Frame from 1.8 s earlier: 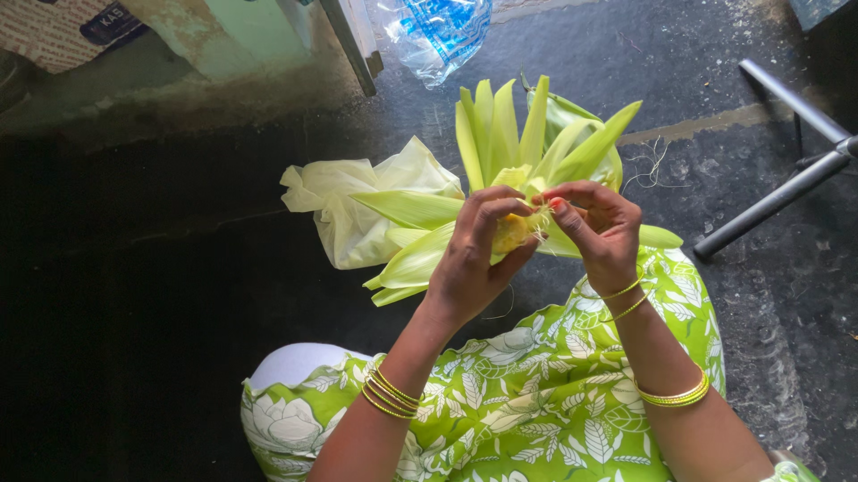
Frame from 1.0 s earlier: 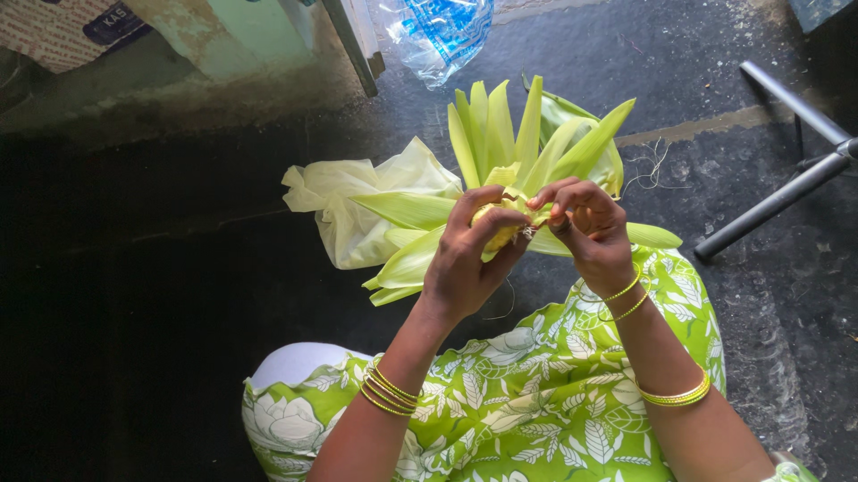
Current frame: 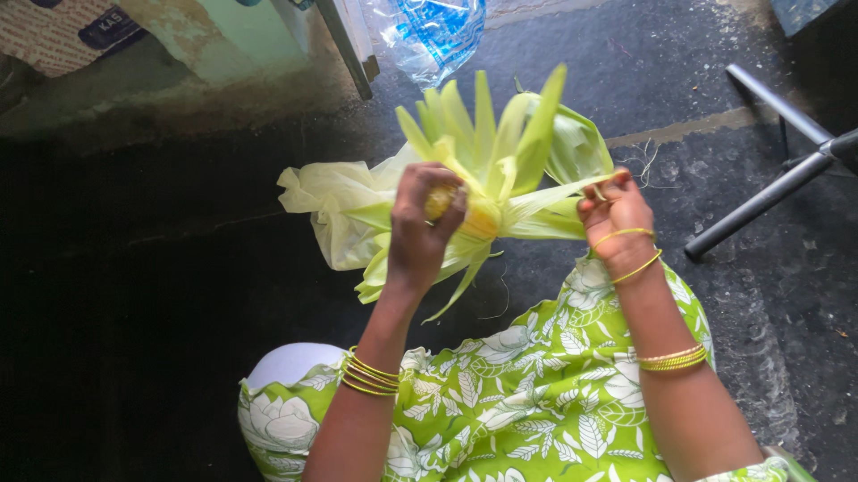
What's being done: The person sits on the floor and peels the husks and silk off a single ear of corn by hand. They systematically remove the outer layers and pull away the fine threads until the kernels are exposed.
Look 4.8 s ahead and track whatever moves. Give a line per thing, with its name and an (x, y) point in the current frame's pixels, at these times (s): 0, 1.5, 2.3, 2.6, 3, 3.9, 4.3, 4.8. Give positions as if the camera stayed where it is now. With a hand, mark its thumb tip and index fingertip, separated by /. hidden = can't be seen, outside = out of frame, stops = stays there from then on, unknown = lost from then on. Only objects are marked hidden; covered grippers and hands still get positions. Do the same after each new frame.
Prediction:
ear of corn with green husks: (465, 210) (469, 211) (471, 211) (471, 211) (476, 214) (476, 213) (476, 214) (484, 217)
left hand: (463, 194)/(454, 181) (476, 206)/(463, 185) (484, 209)/(464, 184) (486, 211)/(467, 183) (496, 228)/(480, 193) (497, 219)/(478, 188) (496, 222)/(479, 188) (503, 227)/(491, 194)
right hand: (602, 179)/(617, 171) (510, 207)/(512, 200) (519, 200)/(521, 195) (523, 195)/(523, 191) (498, 229)/(514, 187) (542, 183)/(547, 179) (548, 185)/(557, 187) (545, 196)/(554, 192)

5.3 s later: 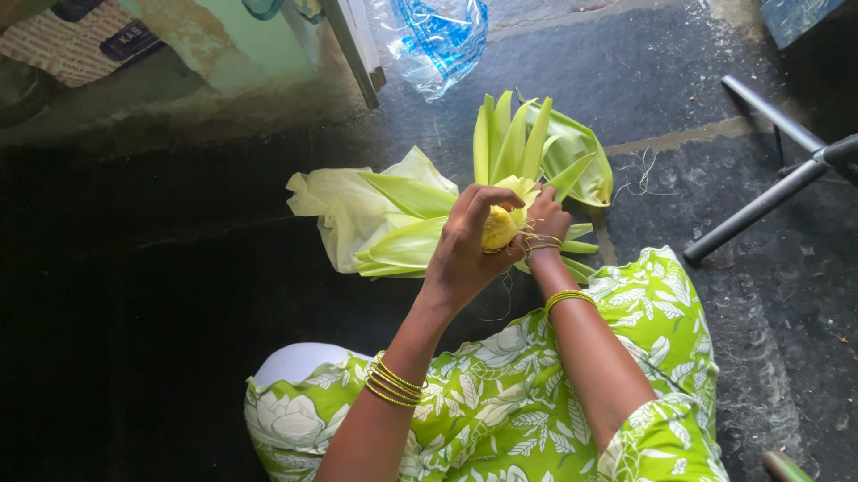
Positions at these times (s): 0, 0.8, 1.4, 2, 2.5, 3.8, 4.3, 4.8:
ear of corn with green husks: (500, 224) (475, 217) (485, 229) (480, 230) (480, 232) (476, 224) stops
left hand: (523, 245)/(514, 201) (492, 235)/(469, 176) (497, 263)/(478, 171) (492, 259)/(467, 163) (494, 262)/(470, 167) (492, 253)/(459, 167) (497, 255)/(463, 166) (498, 254)/(466, 164)
right hand: (535, 195)/(541, 193) (597, 177)/(599, 153) (507, 236)/(504, 202) (569, 184)/(561, 192) (504, 224)/(509, 191) (516, 210)/(523, 168) (498, 224)/(499, 203) (497, 226)/(500, 200)

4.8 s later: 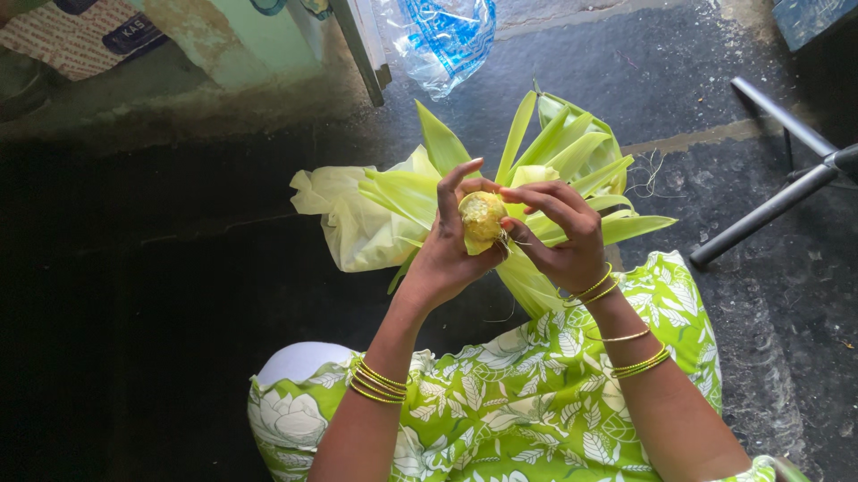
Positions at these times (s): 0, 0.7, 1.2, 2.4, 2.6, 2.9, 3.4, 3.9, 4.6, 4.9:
ear of corn with green husks: (485, 217) (476, 211) (474, 211) (481, 213) (487, 213) (484, 212) (483, 217) (478, 215) stops
left hand: (505, 252)/(474, 160) (495, 235)/(460, 154) (494, 235)/(459, 156) (500, 244)/(475, 164) (503, 244)/(483, 167) (503, 242)/(479, 170) (460, 201)/(471, 163) (459, 198)/(462, 159) (457, 196)/(449, 154) (458, 193)/(448, 152)
right hand: (504, 223)/(507, 197) (564, 175)/(557, 175) (522, 223)/(519, 216) (523, 223)/(533, 211) (521, 224)/(530, 215) (523, 218)/(534, 210) (578, 170)/(591, 130) (515, 216)/(512, 212) (491, 223)/(501, 206) (513, 206)/(512, 202)

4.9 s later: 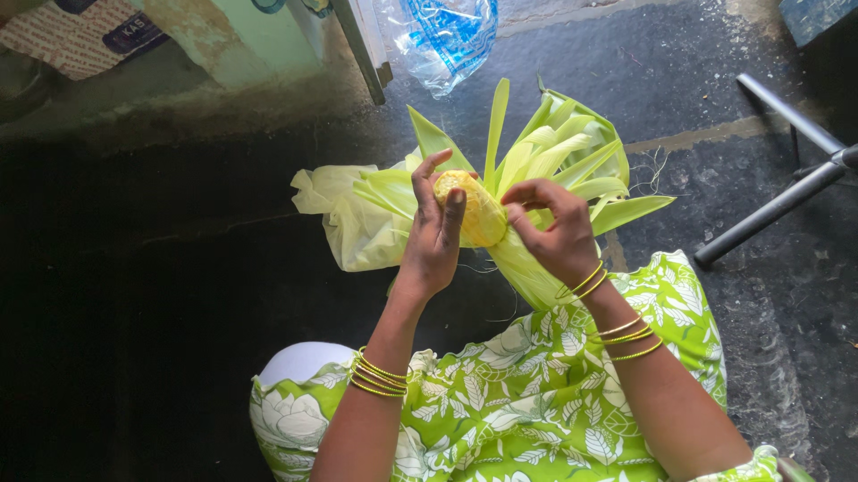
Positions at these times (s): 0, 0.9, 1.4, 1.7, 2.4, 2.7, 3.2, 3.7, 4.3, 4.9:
left hand: (456, 193)/(446, 152) (483, 209)/(451, 154) (484, 211)/(454, 155) (486, 213)/(452, 154) (498, 212)/(459, 162) (496, 208)/(460, 160) (492, 210)/(465, 174) (491, 212)/(465, 178) (486, 207)/(459, 174) (508, 216)/(469, 177)
right hand: (511, 206)/(511, 201) (491, 221)/(496, 204) (496, 213)/(500, 204) (494, 213)/(497, 201) (497, 209)/(508, 202) (513, 196)/(517, 191) (532, 186)/(535, 185) (546, 191)/(554, 194) (600, 152)/(599, 146) (542, 181)/(559, 184)

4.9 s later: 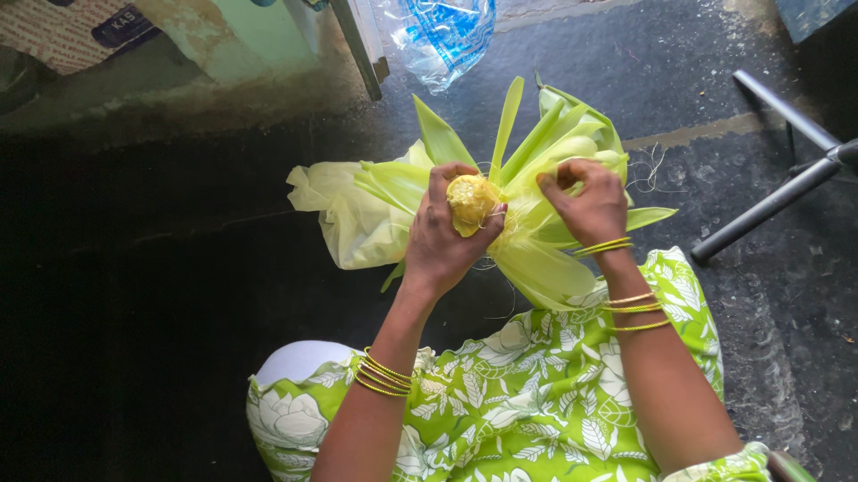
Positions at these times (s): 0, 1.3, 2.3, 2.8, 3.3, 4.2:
ear of corn with green husks: (477, 206) (520, 224) (510, 225) (551, 194) (566, 190) (550, 209)
left hand: (505, 212)/(467, 172) (541, 250)/(517, 198) (466, 208)/(468, 161) (522, 239)/(510, 199) (487, 241)/(491, 217) (516, 294)/(521, 283)
right hand: (540, 177)/(556, 180) (539, 195)/(545, 200) (486, 254)/(521, 185) (555, 206)/(582, 153) (553, 198)/(594, 150) (526, 226)/(575, 162)

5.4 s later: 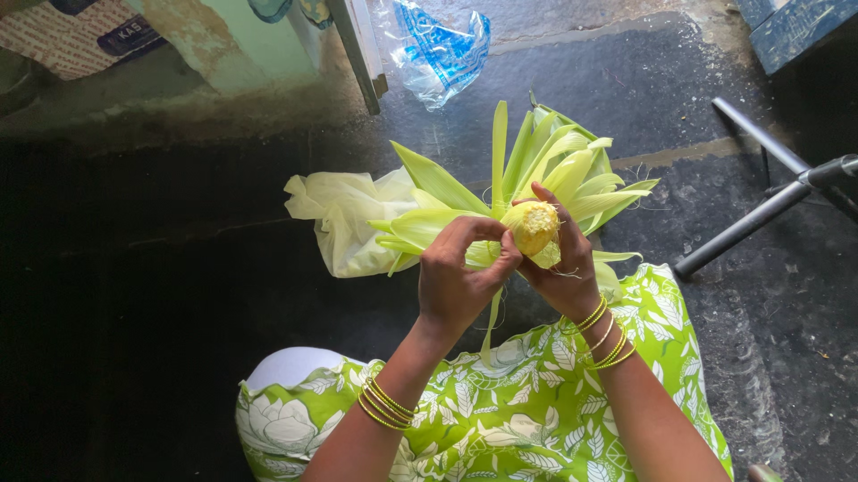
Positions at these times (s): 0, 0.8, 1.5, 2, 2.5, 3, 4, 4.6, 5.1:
right hand: (503, 250)/(539, 184) (500, 257)/(533, 187) (502, 258)/(530, 189) (500, 264)/(526, 194) (501, 263)/(523, 196) (499, 265)/(525, 197) (503, 255)/(534, 186) stops

